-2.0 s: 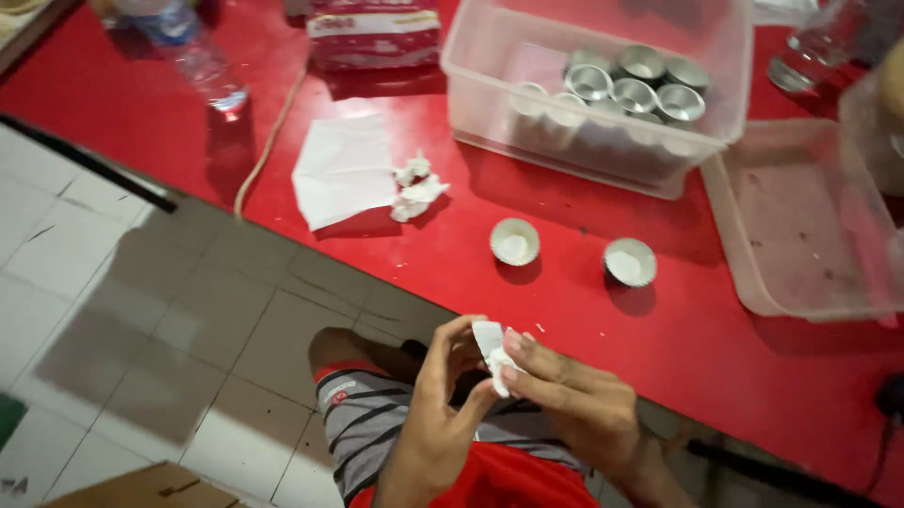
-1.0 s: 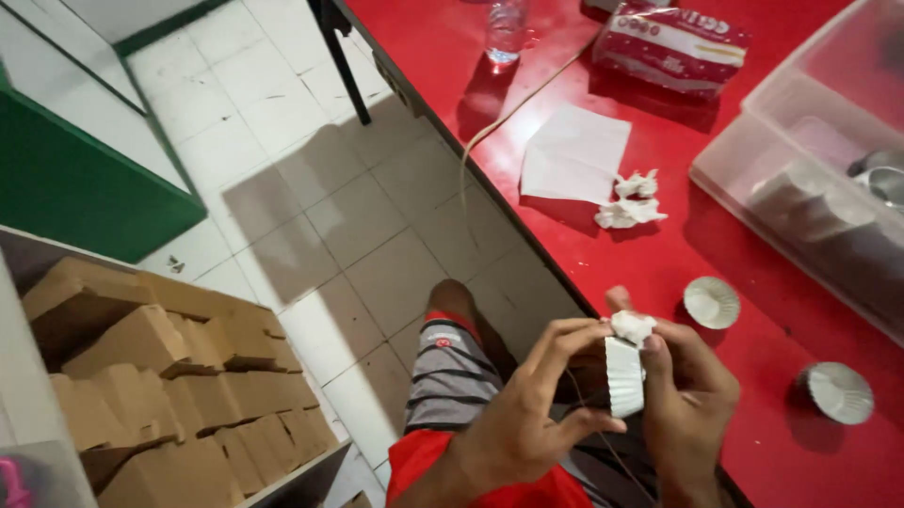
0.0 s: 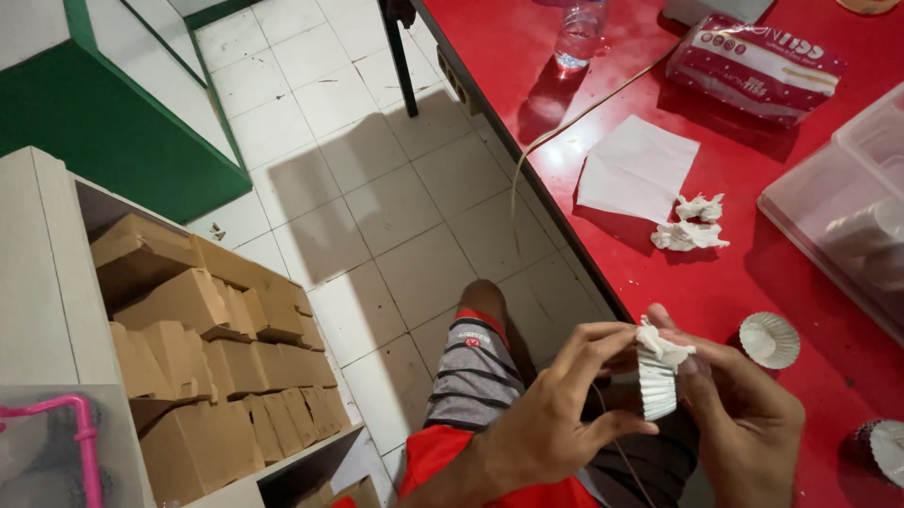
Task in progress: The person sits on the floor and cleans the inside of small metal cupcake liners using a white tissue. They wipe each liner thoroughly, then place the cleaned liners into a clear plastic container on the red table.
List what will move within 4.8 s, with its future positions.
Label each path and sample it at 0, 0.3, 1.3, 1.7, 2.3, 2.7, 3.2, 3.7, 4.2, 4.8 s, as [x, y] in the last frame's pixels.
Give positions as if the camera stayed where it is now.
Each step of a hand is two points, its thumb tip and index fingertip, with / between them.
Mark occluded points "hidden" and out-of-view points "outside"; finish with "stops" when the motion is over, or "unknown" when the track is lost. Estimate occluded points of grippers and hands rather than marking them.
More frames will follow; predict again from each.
fluted metal cupcake liner: [655, 384] [654, 364] [661, 378] [662, 347] [678, 367] [704, 374] [769, 430] [783, 431] [784, 431] [783, 419]
crumpled white tissue: [664, 346] [697, 379] [679, 352] [692, 366] [687, 396] [695, 413] [737, 416] [772, 453] [781, 457] [838, 497]
left hand: [654, 430]/[641, 334] [655, 415]/[641, 315] [654, 425]/[649, 326] [667, 392]/[642, 305] [685, 402]/[670, 329] [705, 406]/[695, 338] [760, 458]/[762, 382] [790, 468]/[777, 389] [783, 460]/[776, 395] [774, 448]/[783, 374]
right hand: [682, 362]/[665, 341] [679, 394]/[695, 387] [689, 361]/[686, 348] [681, 391]/[691, 376] [705, 402]/[706, 394] [720, 434]/[710, 422] [754, 429]/[741, 418] [791, 474]/[785, 478] [798, 479]/[802, 475] outside/[872, 503]

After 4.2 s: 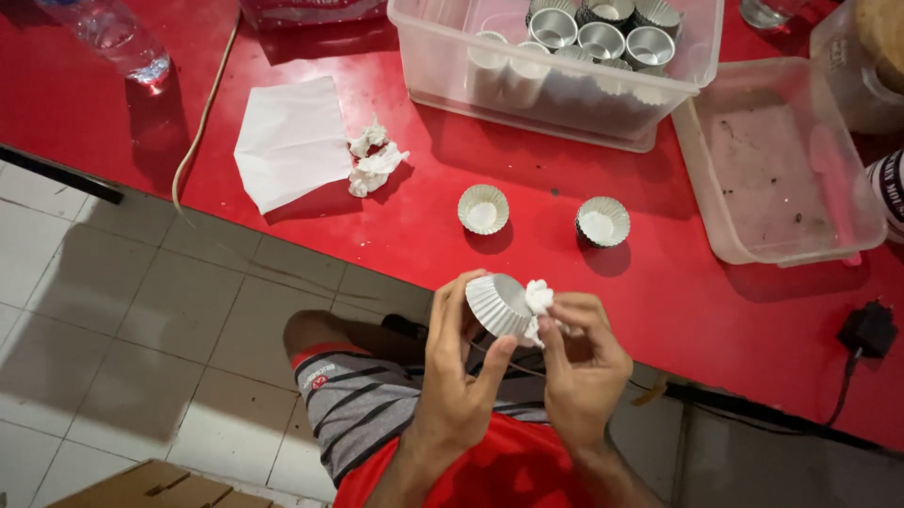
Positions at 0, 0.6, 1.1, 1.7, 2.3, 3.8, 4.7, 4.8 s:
fluted metal cupcake liner: [499, 305] [498, 292] [580, 233] [604, 219] [605, 216] outside outside outside
crumpled white tissue: [538, 301] [600, 283] [628, 268] stops
stack of fluted metal liners: [602, 223] [602, 223] [602, 223] [602, 223] [605, 218] outside outside outside
left hand: [505, 334]/[483, 276] [505, 321]/[477, 255] [590, 269]/[578, 187] [595, 246]/[611, 186] [597, 256]/[588, 180] outside outside outside
right hand: [545, 318]/[546, 312] [606, 295]/[609, 277] [663, 282]/[673, 254] [637, 242]/[649, 210] [614, 238]/[625, 203] outside outside outside

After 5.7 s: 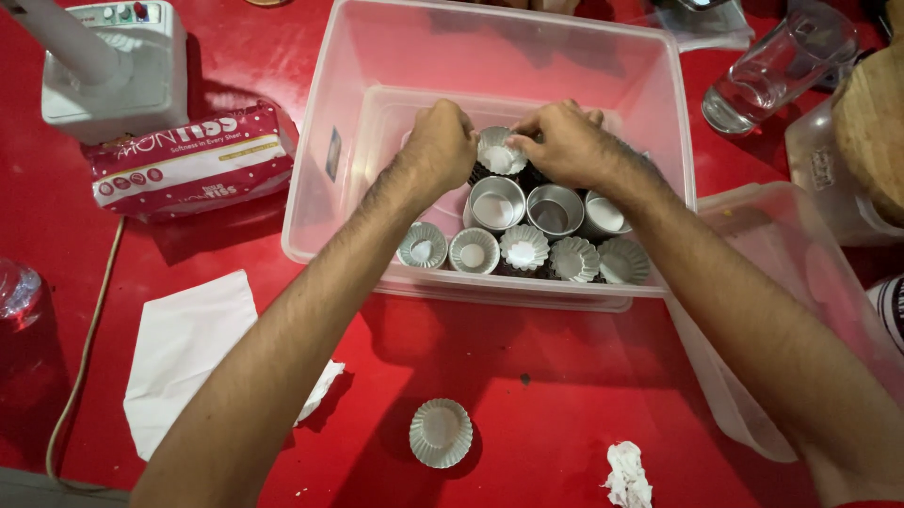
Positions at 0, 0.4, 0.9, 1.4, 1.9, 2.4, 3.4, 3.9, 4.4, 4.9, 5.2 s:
crumpled white tissue: [627, 476] [627, 476] [627, 476] [627, 476] [627, 476] [627, 476] [627, 476] [627, 476] [627, 476] [612, 469] outside
fluted metal cupcake liner: [441, 432] [441, 432] [441, 432] [441, 432] [441, 432] [441, 432] [441, 432] [441, 432] [446, 418] outside outside
left hand: [478, 137]/[480, 137] [481, 154]/[476, 132] [494, 131]/[472, 120] [498, 143]/[483, 132] [511, 139]/[486, 101] [517, 160]/[520, 106] [424, 337]/[431, 295] outside/[343, 454] [465, 443]/[427, 383] outside/[410, 475] outside
right hand: [507, 143]/[504, 139] [525, 165]/[508, 140] [615, 163]/[585, 108] [597, 163]/[583, 143] [603, 160]/[603, 148] [614, 158]/[592, 123] [684, 412]/[635, 353] outside outside [608, 494]/[607, 465] outside

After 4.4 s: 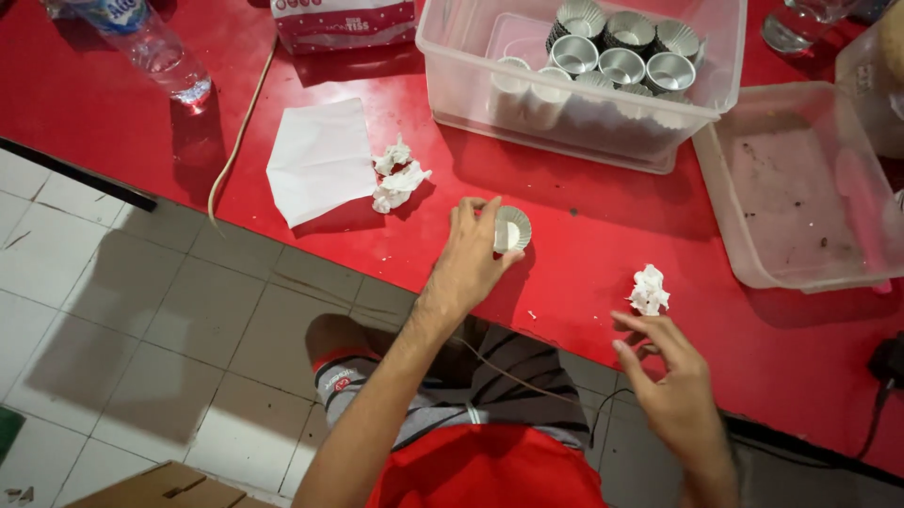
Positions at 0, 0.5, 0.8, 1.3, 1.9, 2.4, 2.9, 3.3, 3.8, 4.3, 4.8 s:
crumpled white tissue: [648, 291] [642, 288] [624, 300] hidden hidden [552, 342] [552, 333] [551, 325] [551, 315] [525, 330] [507, 344]
fluted metal cupcake liner: [510, 229] [502, 244] [503, 295] [523, 341] [528, 340] [535, 338] [530, 336] [523, 323] [523, 330] [514, 324] [503, 329]
left hand: [521, 255]/[499, 199] [518, 279]/[495, 214] [526, 332]/[490, 260] [517, 375]/[525, 310] [516, 351]/[533, 333] [522, 345]/[541, 332] [518, 348]/[531, 330] [509, 331]/[529, 313] [508, 341]/[532, 316] [496, 338]/[520, 313] [481, 326]/[511, 316]
right hand: [616, 346]/[613, 313] [635, 308]/[639, 281] [628, 317]/[636, 307] [524, 349]/[525, 340] [527, 351]/[537, 352] [540, 343]/[544, 346] [535, 345]/[539, 339] [539, 326]/[541, 336] [542, 329]/[543, 332] [521, 339]/[527, 337] [506, 357]/[509, 362]

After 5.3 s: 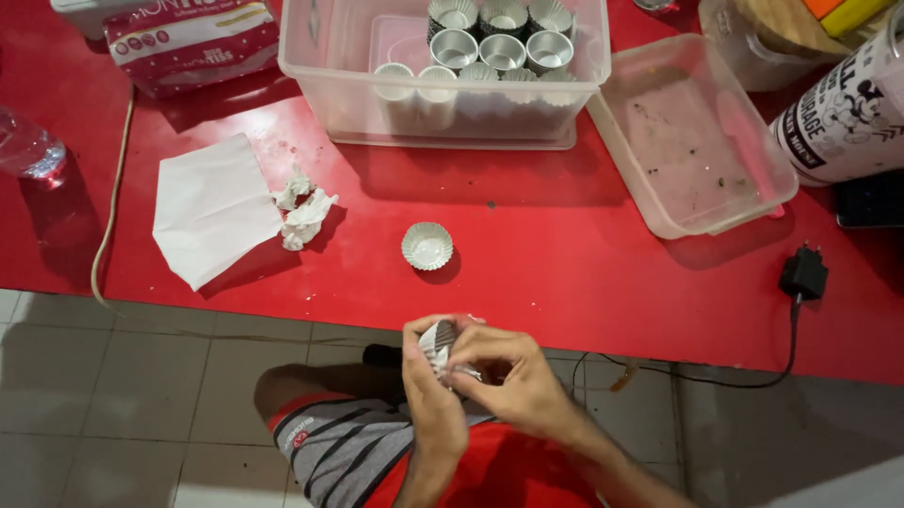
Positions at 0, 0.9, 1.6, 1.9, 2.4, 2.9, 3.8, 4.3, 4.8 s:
crumpled white tissue: [449, 367] [474, 325] [451, 348] [409, 375] [310, 444] [324, 388] [281, 426] [353, 372] [419, 325]
fluted metal cupcake liner: [439, 346] [444, 359] [414, 346] [407, 348] [292, 432] [324, 431] [342, 409] [351, 397] [410, 360]
left hand: [411, 346]/[449, 327] [391, 340]/[457, 315] [378, 350]/[410, 317] [385, 361]/[409, 317] [293, 489]/[308, 373] [279, 432]/[315, 353] [328, 386]/[373, 322] [299, 394]/[347, 345] [379, 363]/[386, 301]
right hand: [441, 374]/[445, 376] [475, 351]/[473, 345] [453, 380]/[457, 370] [423, 392]/[416, 386] [367, 480]/[314, 475] [387, 405]/[344, 390] [338, 466]/[305, 450] [380, 415]/[365, 383] [443, 369]/[431, 341]

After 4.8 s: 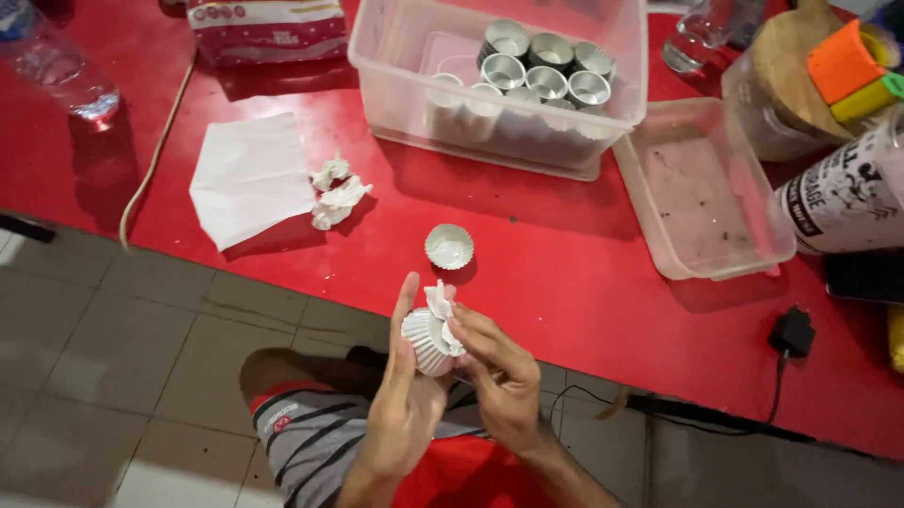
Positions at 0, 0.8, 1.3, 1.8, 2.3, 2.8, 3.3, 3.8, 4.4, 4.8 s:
crumpled white tissue: [442, 310] [439, 297] [469, 295] [466, 303] [492, 311] [515, 295] [534, 346] [579, 324] [570, 330] [538, 309]
fluted metal cupcake liner: [428, 341] [445, 324] [454, 319] [463, 327] [465, 311] [515, 321] [536, 313] [557, 275] [560, 242] [560, 242]
left hand: [401, 338]/[413, 284] [457, 339]/[430, 293] [456, 343]/[438, 290] [472, 348]/[448, 293] [480, 339]/[443, 280] [522, 351]/[497, 289] [541, 337]/[525, 283] [556, 298]/[562, 240] [542, 264]/[532, 204] [458, 276]/[435, 229]
right hand: [458, 356]/[452, 327] [459, 319]/[441, 299] [487, 316]/[476, 295] [485, 343]/[473, 317] [489, 358]/[491, 328] [531, 325]/[520, 300] [548, 346]/[535, 326] [590, 338]/[592, 319] [581, 342]/[581, 322] [546, 323]/[547, 302]

